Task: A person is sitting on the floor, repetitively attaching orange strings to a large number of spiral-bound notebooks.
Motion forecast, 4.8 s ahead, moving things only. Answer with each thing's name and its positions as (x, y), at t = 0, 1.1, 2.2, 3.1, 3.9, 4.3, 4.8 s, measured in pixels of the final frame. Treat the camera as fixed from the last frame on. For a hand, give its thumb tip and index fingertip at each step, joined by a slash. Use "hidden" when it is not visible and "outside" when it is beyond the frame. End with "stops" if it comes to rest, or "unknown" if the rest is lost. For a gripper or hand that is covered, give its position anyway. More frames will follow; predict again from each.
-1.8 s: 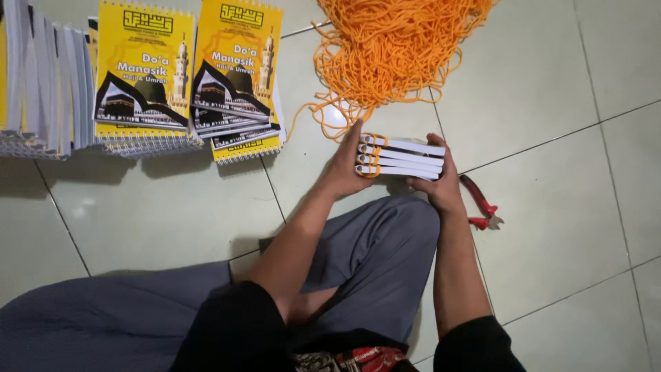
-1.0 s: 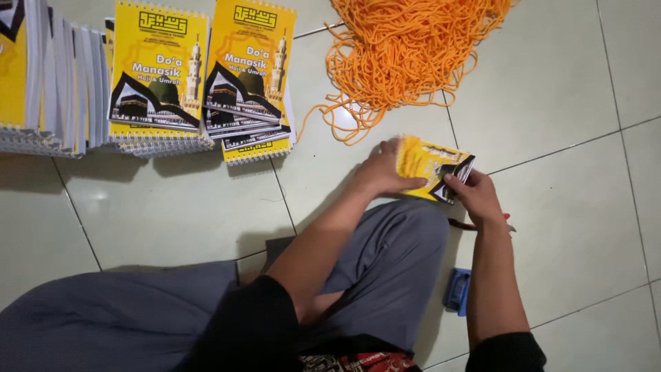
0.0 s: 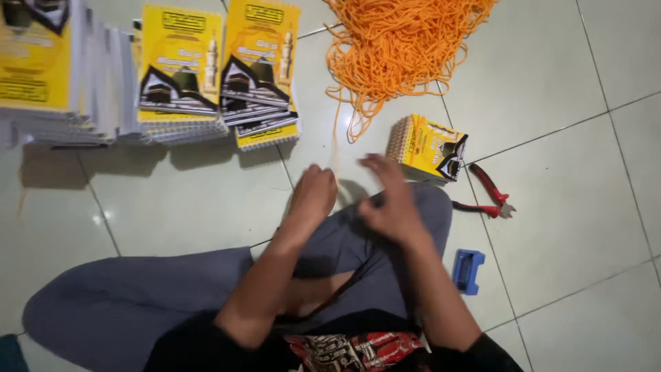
yellow spiral notebook with black and blue back: (182, 62) (182, 62) (177, 52) (169, 128) (233, 237) (215, 264) (216, 265)
orange string: (336, 139) (228, 220) (334, 226) (339, 243) (274, 256) (229, 266) (215, 279)
left hand: (334, 186)/(330, 189) outside (227, 98)/(164, 40) (148, 169)/(170, 139) (229, 244)/(224, 189) (195, 270)/(216, 195) (195, 272)/(216, 198)
right hand: (359, 206)/(362, 167) (535, 281)/(534, 302) (349, 240)/(355, 232) (386, 194)/(398, 189) (284, 195)/(291, 190) (272, 251)/(276, 249) (254, 266)/(258, 275)

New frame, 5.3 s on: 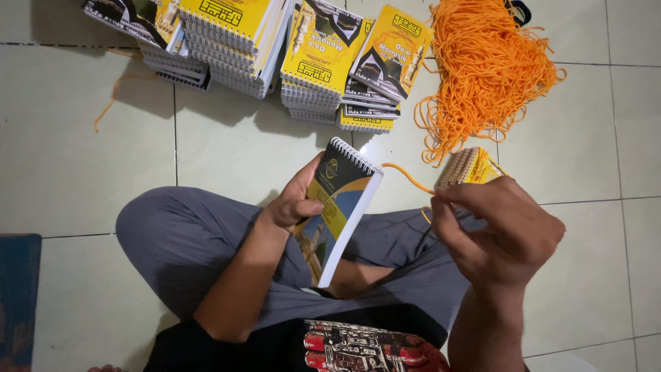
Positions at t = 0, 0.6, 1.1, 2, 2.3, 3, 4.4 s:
yellow spiral notebook with black and blue back: (335, 210) (337, 211) (340, 209) (353, 202) (361, 189) (376, 173) (369, 195)
orange string: (423, 189) (407, 201) (376, 173) (377, 176) (371, 183) (346, 182) (429, 232)
left hand: (324, 210)/(344, 160) (324, 213)/(348, 159) (331, 215)/(348, 164) (356, 222)/(358, 169) (359, 181)/(367, 159) (226, 315)/(246, 320) (348, 178)/(353, 182)
right hand: (440, 192)/(446, 200) (420, 200)/(421, 214) (405, 199)/(392, 178) (367, 205)/(385, 184) (369, 202)/(375, 186) (375, 190)/(386, 175) (643, 302)/(632, 274)

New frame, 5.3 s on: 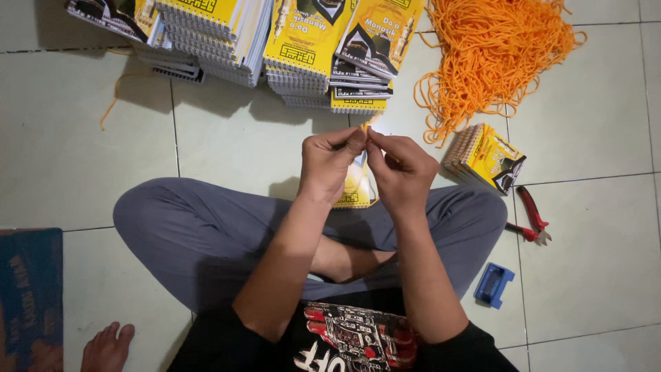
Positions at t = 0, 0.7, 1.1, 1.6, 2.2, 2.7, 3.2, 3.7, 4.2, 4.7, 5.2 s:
orange string: (365, 131) (365, 145) (360, 148) (358, 148) (372, 173) (372, 176) (377, 168) (369, 177) (363, 182) (365, 186) (377, 175)
left hand: (366, 135)/(366, 133) (367, 130)/(375, 134) (354, 119)/(364, 127) (351, 121)/(362, 129) (375, 151)/(376, 157) (378, 167)/(377, 176) (367, 182)/(373, 177) (376, 186)/(386, 170) (376, 196)/(365, 184) (374, 191)/(376, 184) (373, 179)/(376, 178)
right hand: (370, 146)/(372, 137) (372, 158)/(369, 154) (370, 166)/(366, 160) (370, 168)/(365, 162) (384, 168)/(392, 142) (379, 171)/(374, 169) (392, 161)/(392, 163) (383, 174)/(378, 176) (374, 186)/(371, 185) (380, 182)/(373, 183) (377, 184)/(391, 172)

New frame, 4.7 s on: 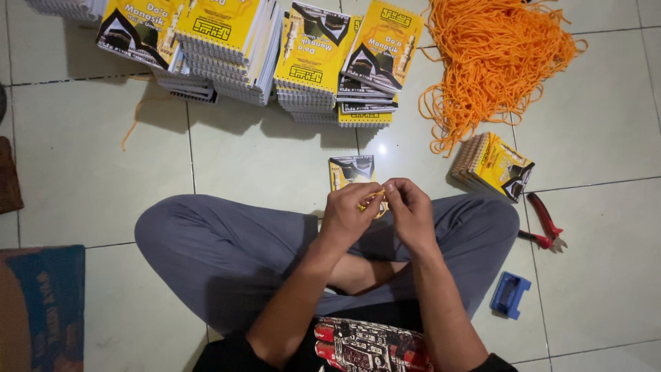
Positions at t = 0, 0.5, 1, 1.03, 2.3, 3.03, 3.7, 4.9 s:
orange string: (375, 196) (386, 185) (379, 180) (380, 178) (379, 185) (387, 190) (400, 189) (456, 210)
left hand: (384, 200)/(386, 194) (383, 188)/(386, 188) (374, 183)/(382, 188) (375, 182)/(384, 186) (383, 188)/(386, 181) (380, 198)/(387, 192) (401, 192)/(394, 195) (382, 203)/(381, 204)
right hand: (390, 192)/(383, 193) (387, 194)/(400, 182) (387, 186)/(388, 188) (387, 184)/(388, 186) (392, 188)/(393, 188) (395, 191)/(395, 197) (412, 192)/(409, 197) (549, 228)/(535, 210)

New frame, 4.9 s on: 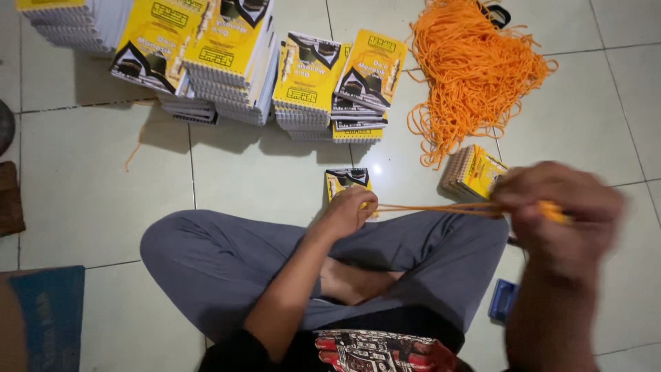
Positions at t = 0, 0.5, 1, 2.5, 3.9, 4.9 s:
yellow spiral notebook with black and blue back: (349, 193) (372, 200) (294, 170) (331, 151) (461, 253) (461, 255)
orange string: (444, 208) hidden hidden (386, 179) (477, 218) (465, 230)
left hand: (377, 212)/(377, 213) (365, 209)/(365, 199) (278, 161)/(277, 176) (322, 133)/(310, 121) (463, 231)/(465, 221) (457, 235)/(460, 227)

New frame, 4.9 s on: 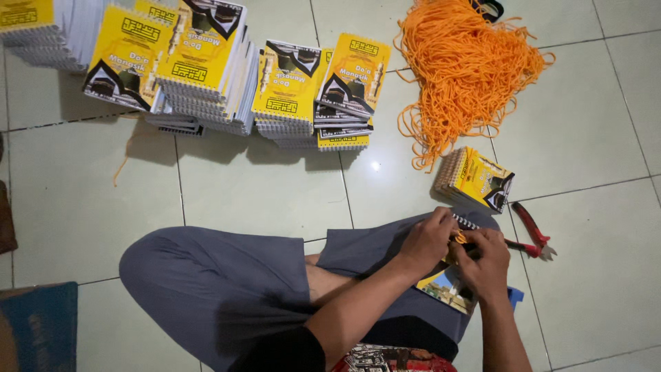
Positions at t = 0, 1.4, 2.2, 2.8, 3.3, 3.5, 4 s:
yellow spiral notebook with black and blue back: (454, 263) (452, 266) (449, 268) (454, 262) (462, 256) (484, 245) (496, 177)
orange string: (459, 237) (453, 235) (456, 231) (464, 232) (478, 225) (498, 218) (483, 167)
left hand: (451, 242)/(453, 234) (444, 237)/(447, 235) (453, 234)/(452, 233) (456, 238)/(451, 211) (452, 231)/(447, 213) (465, 226)/(455, 200) (394, 213)/(378, 200)
right hand: (455, 251)/(461, 244) (458, 253)/(462, 240) (471, 237)/(472, 231) (467, 233)/(498, 225) (492, 247)/(507, 244) (495, 257)/(501, 251) (482, 202)/(482, 195)

